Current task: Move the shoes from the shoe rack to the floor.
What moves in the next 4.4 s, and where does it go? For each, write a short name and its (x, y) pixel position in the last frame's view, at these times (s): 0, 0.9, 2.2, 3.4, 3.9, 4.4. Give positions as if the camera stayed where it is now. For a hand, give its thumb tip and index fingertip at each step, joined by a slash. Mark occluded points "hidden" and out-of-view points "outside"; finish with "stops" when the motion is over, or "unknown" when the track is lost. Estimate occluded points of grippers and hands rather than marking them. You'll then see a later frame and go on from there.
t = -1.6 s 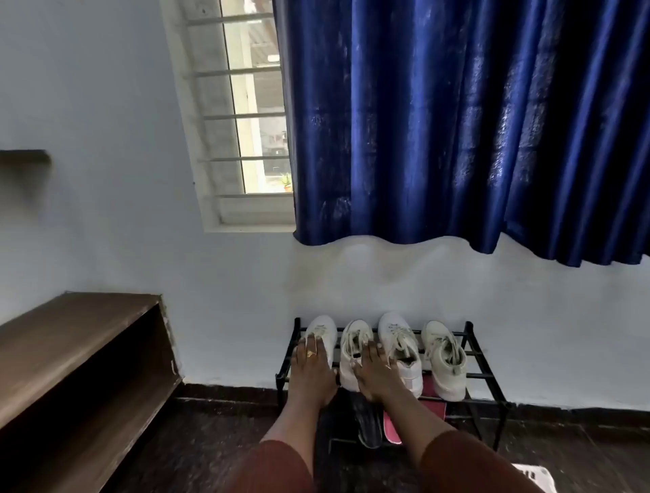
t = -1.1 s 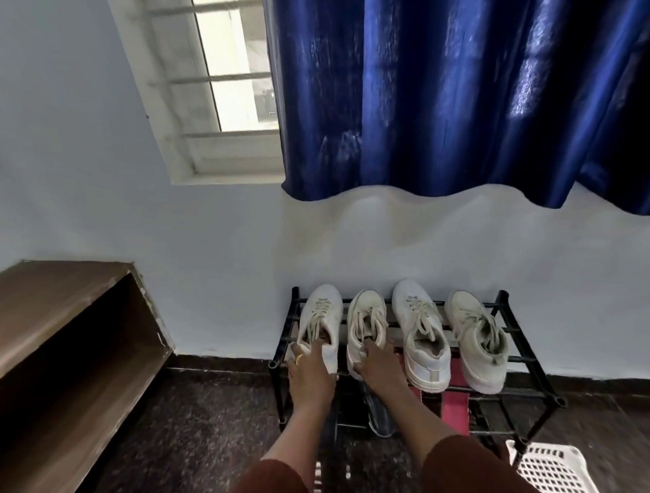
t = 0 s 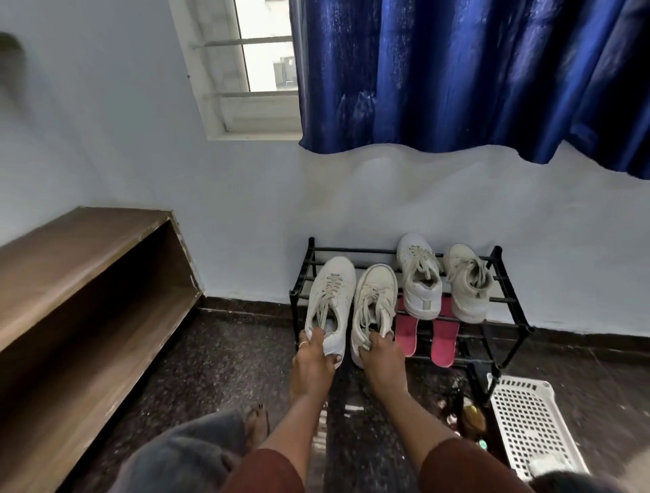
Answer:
white sneaker: (329, 307) (327, 432) (326, 392) (332, 384) stops
cream sneaker: (374, 310) (368, 434) (355, 394) hidden hidden (359, 392)
white sneaker: (419, 275) (419, 275) (419, 275) (419, 275) (422, 275) (413, 305)
cream sneaker: (468, 282) (468, 282) (468, 282) (468, 282) (468, 284) (463, 319)
left hand: (331, 355)/(323, 329) (339, 473)/(322, 448) (322, 430)/(313, 410) (429, 309)/(419, 278) (437, 312)/(425, 291) (427, 354)/(411, 333)
right hand: (365, 345)/(371, 347) (362, 472)/(367, 473) (350, 435)/(348, 417) (460, 306)/(475, 283) (463, 300)/(469, 302) (460, 345)/(461, 345)

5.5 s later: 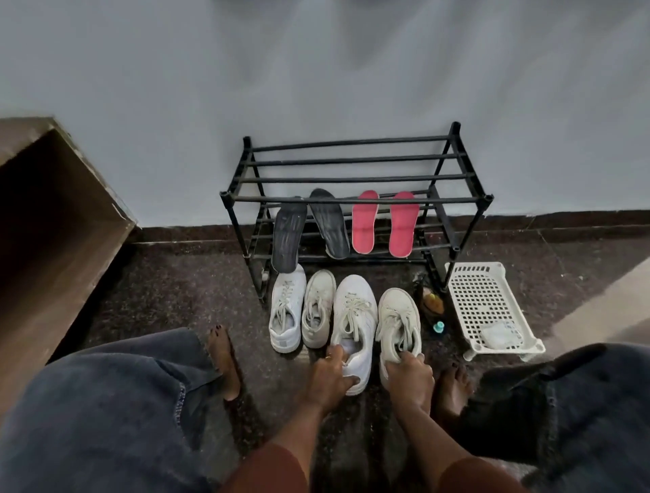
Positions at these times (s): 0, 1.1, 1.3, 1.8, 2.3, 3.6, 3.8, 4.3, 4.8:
white sneaker: (353, 327) (354, 300) stops
cream sneaker: (399, 332) (386, 295) stops
black insole: (288, 235) (288, 235) (288, 235) (288, 235) (290, 224) (271, 395) (276, 396) (277, 401) (282, 404)
black insole: (330, 224) (330, 224) (330, 224) (330, 224) (325, 214) (315, 386) (316, 388) (316, 389) (328, 399)
left hand: (361, 375)/(343, 353) (363, 335)/(349, 326) (358, 339)/(351, 332) (324, 264)/(319, 266) (306, 241)/(272, 228) (300, 411)/(251, 413) (304, 412)/(255, 412) (307, 416)/(257, 417) (332, 328)/(300, 315)
right hand: (394, 361)/(399, 365) (380, 318)/(385, 323) (381, 325)/(382, 326) (354, 262)/(356, 263) (320, 238)/(345, 220) (317, 445)/(341, 418) (315, 421)/(340, 404) (319, 425)/(343, 406) (351, 340)/(365, 332)

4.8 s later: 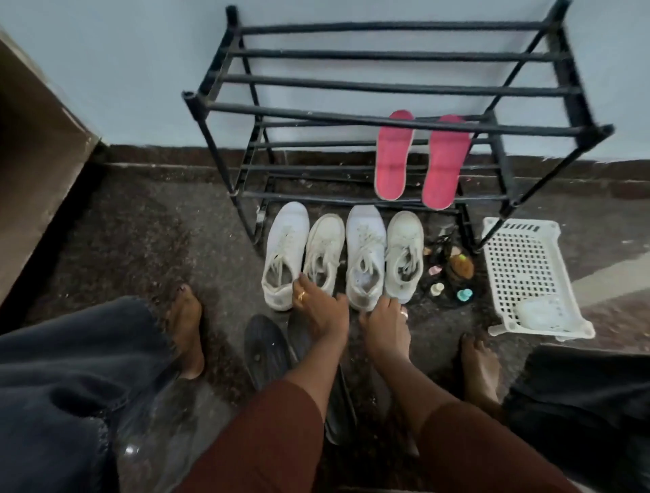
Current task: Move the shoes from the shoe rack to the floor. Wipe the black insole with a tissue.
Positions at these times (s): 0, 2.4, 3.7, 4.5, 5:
pink insole: (393, 155) (384, 354) (378, 352) stops
pink insole: (445, 163) (420, 362) stops
left hand: (339, 293)/(299, 274) (396, 390)/(361, 359) (519, 320)/(508, 304) (526, 316)/(516, 301) (518, 318)/(511, 306)
right hand: (362, 310)/(379, 301) (399, 393)/(435, 395) (567, 321)/(555, 320) (558, 317)/(551, 309) (571, 309)/(561, 303)

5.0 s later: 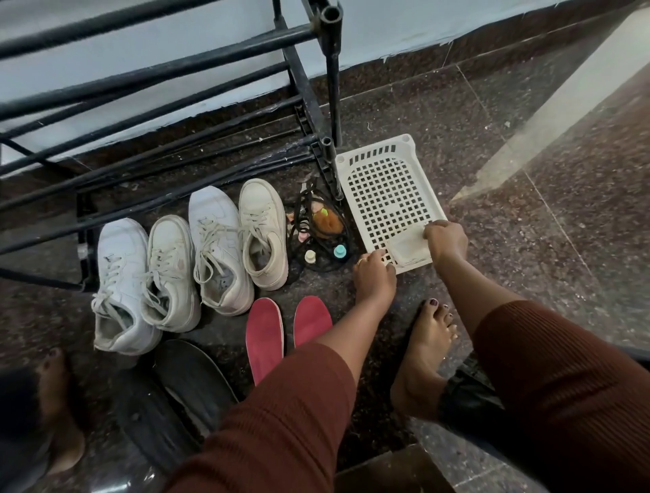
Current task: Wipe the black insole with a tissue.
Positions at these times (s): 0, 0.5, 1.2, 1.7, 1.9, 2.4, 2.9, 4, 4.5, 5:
black insole: (152, 420) (152, 420) (152, 420) (164, 429) (147, 438) (102, 456) (86, 468) outside outside outside
white tissue: (410, 245) (372, 289) (245, 393) (231, 432) (208, 441) (158, 473) (113, 489) outside outside hidden
left hand: (386, 263)/(381, 249) (362, 287)/(362, 282) (157, 453)/(142, 456) (177, 451)/(175, 455) (148, 453)/(157, 448) (94, 483)/(137, 450) (50, 476)/(108, 459) outside outside outside
right hand: (432, 233)/(425, 228) (366, 276)/(366, 277) (256, 390)/(249, 381) (241, 433)/(233, 418) (219, 441)/(210, 426) (172, 468)/(158, 455) (149, 466)/(122, 462) outside outside outside

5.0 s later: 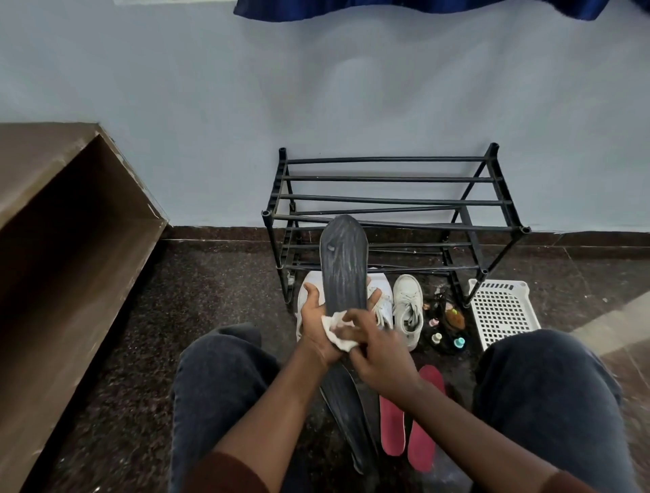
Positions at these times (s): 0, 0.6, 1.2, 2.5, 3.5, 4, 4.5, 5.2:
black insole: (344, 280) (346, 282) (353, 284) (353, 280) (348, 280) (358, 291) (368, 309) (365, 314)
white tissue: (339, 329) (344, 288) (352, 289) (334, 305) (345, 327) (343, 331) (350, 282) (355, 287)
left hand: (310, 279)/(369, 284) (324, 276)/(367, 286) (328, 281)/(372, 290) (327, 282)/(373, 291) (325, 281)/(365, 289) (340, 291)/(376, 301) (347, 298)/(377, 304) (334, 289)/(372, 297)
right hand: (349, 344)/(338, 315) (353, 298)/(347, 277) (362, 295)/(351, 277) (342, 311)/(345, 286) (351, 333)/(350, 313) (353, 336)/(347, 316) (357, 289)/(356, 269) (359, 296)/(359, 279)

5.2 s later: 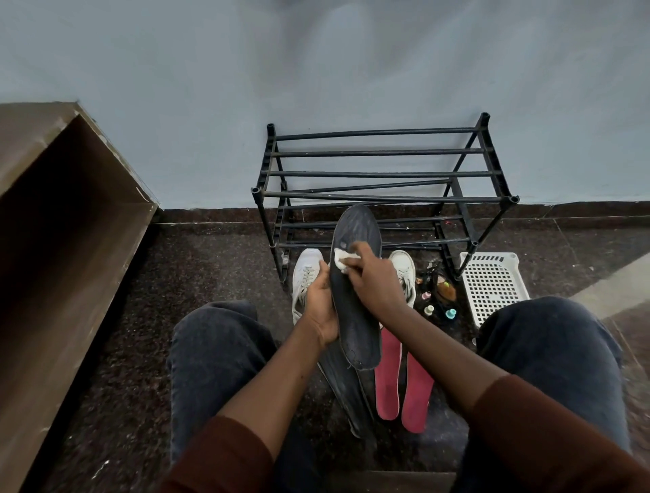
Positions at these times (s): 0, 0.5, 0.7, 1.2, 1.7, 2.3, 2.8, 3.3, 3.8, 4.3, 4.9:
black insole: (356, 286) (353, 287) (352, 287) (352, 284) (350, 286) (354, 296) (360, 307) stops
white tissue: (345, 259) (357, 260) (359, 264) (360, 273) (352, 320) (359, 272) (359, 267) (352, 318) (353, 303) (370, 281) (362, 271)
left hand: (325, 262)/(363, 268) (325, 263)/(364, 271) (325, 263)/(366, 270) (322, 265)/(365, 274) (319, 263)/(361, 275) (335, 270)/(367, 271) (334, 264)/(373, 275) stops
right hand: (350, 268)/(350, 251) (361, 268)/(363, 255) (364, 271)/(367, 263) (366, 281)/(364, 271) (353, 322)/(349, 306) (366, 274)/(358, 268) (363, 261)/(363, 237) (361, 323)/(347, 295) (360, 309)/(351, 276) (378, 282)/(375, 267) (370, 271)/(362, 261)

